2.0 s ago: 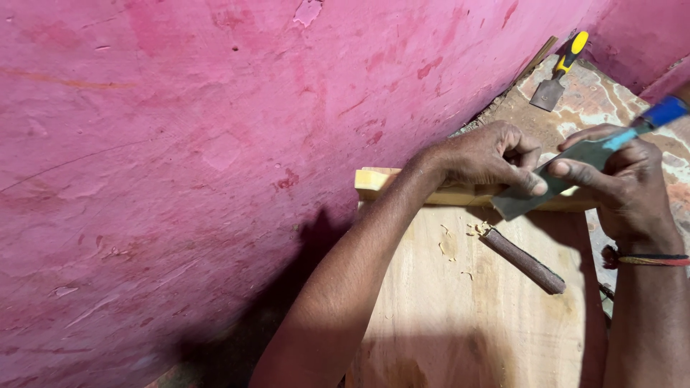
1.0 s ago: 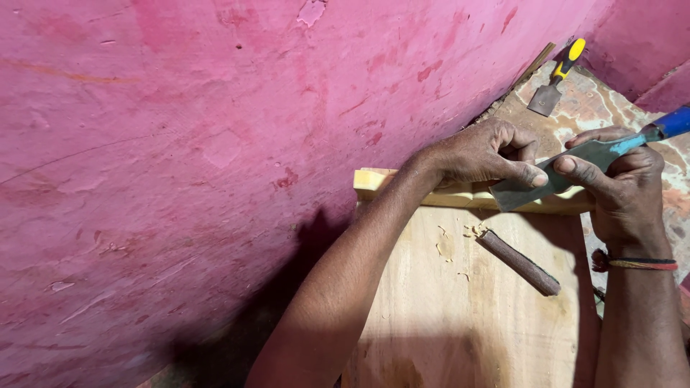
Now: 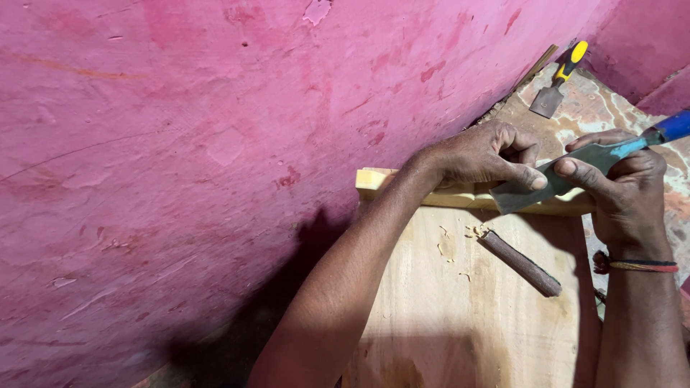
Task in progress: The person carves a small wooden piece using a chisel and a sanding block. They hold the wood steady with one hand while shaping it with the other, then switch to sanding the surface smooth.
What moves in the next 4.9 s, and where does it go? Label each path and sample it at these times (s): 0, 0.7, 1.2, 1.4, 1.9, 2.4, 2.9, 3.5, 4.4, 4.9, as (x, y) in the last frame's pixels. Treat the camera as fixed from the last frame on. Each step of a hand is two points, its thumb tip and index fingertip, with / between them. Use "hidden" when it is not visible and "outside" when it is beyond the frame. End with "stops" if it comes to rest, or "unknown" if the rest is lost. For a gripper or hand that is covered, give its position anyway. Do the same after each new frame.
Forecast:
wide chisel with blue handle: (586, 164) (589, 162) (626, 161) (659, 159) (661, 158) (665, 158) (675, 155) outside (656, 146) (651, 159)
carved pale wooden strip: (477, 194) (477, 193) (481, 192) (481, 192) (481, 193) (480, 192) (481, 191) (492, 186) (491, 186) (496, 193)
left hand: (538, 186)/(514, 178) (542, 182)/(519, 178) (542, 150)/(511, 162) (517, 173)/(478, 179) (510, 208)/(466, 189) (520, 204)/(490, 180) (471, 178)/(490, 173) (473, 182)/(495, 167) (485, 193)/(496, 173) (498, 207)/(496, 178)
right hand: (560, 168)/(573, 159) (565, 165)/(577, 154) (623, 153)/(619, 151) (656, 149)/(649, 151) (668, 148)/(662, 152) (674, 151)/(667, 159) (682, 146)/(675, 151) outside (663, 140)/(664, 131) (657, 156)/(659, 143)

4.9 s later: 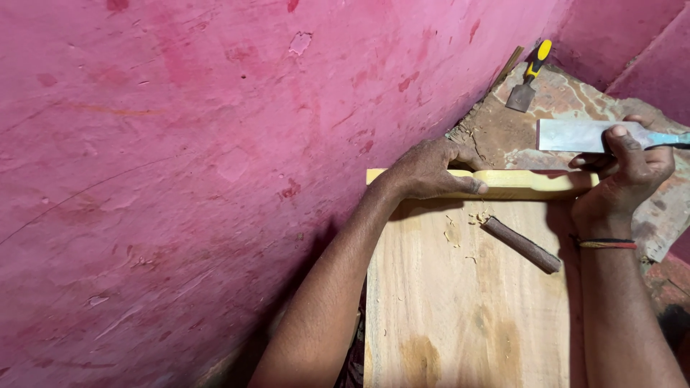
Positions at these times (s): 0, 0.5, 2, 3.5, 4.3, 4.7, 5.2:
wide chisel with blue handle: (617, 137) (606, 138) (603, 138) (600, 140) (595, 135) (588, 130) (588, 133)
left hand: (484, 197)/(481, 171) (483, 194)/(477, 175) (481, 183)/(476, 171) (484, 183)/(477, 173) (495, 128)/(480, 159) (530, 134)/(502, 158) (509, 137)/(514, 137)
right hand: (621, 134)/(622, 123) (603, 131)/(610, 123) (596, 133)/(605, 125) (595, 134)/(601, 125) (593, 138)/(598, 125) (582, 139)/(593, 118) (576, 140)/(572, 132)

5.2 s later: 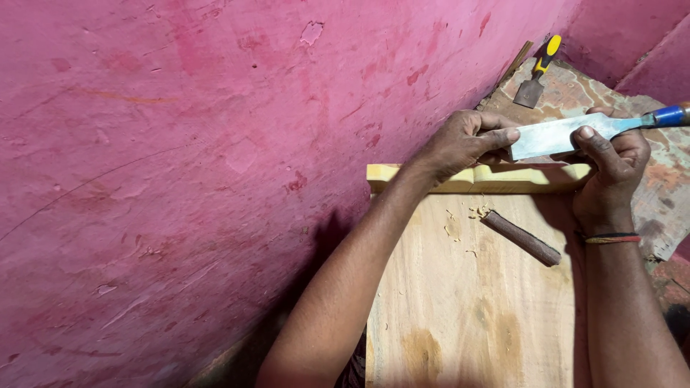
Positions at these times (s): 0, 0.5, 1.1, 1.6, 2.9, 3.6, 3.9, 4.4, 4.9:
wide chisel with blue handle: (598, 129) (601, 130) (592, 135) (581, 140) stops
left hand: (518, 133)/(522, 133) (504, 136)/(513, 129) (508, 148)/(508, 148) (505, 157)/(507, 152) (514, 161)/(506, 153) (507, 169)/(500, 161) (504, 160)/(499, 158) (507, 162)/(509, 153) (505, 164)/(500, 157)
right hand: (586, 136)/(581, 128) (588, 134)/(582, 141) (573, 145)/(573, 140) (565, 147)/(566, 148) (567, 144)/(575, 134) (561, 152)/(565, 146) (567, 150)/(570, 137) (569, 147)/(573, 151) (566, 145)/(574, 141)

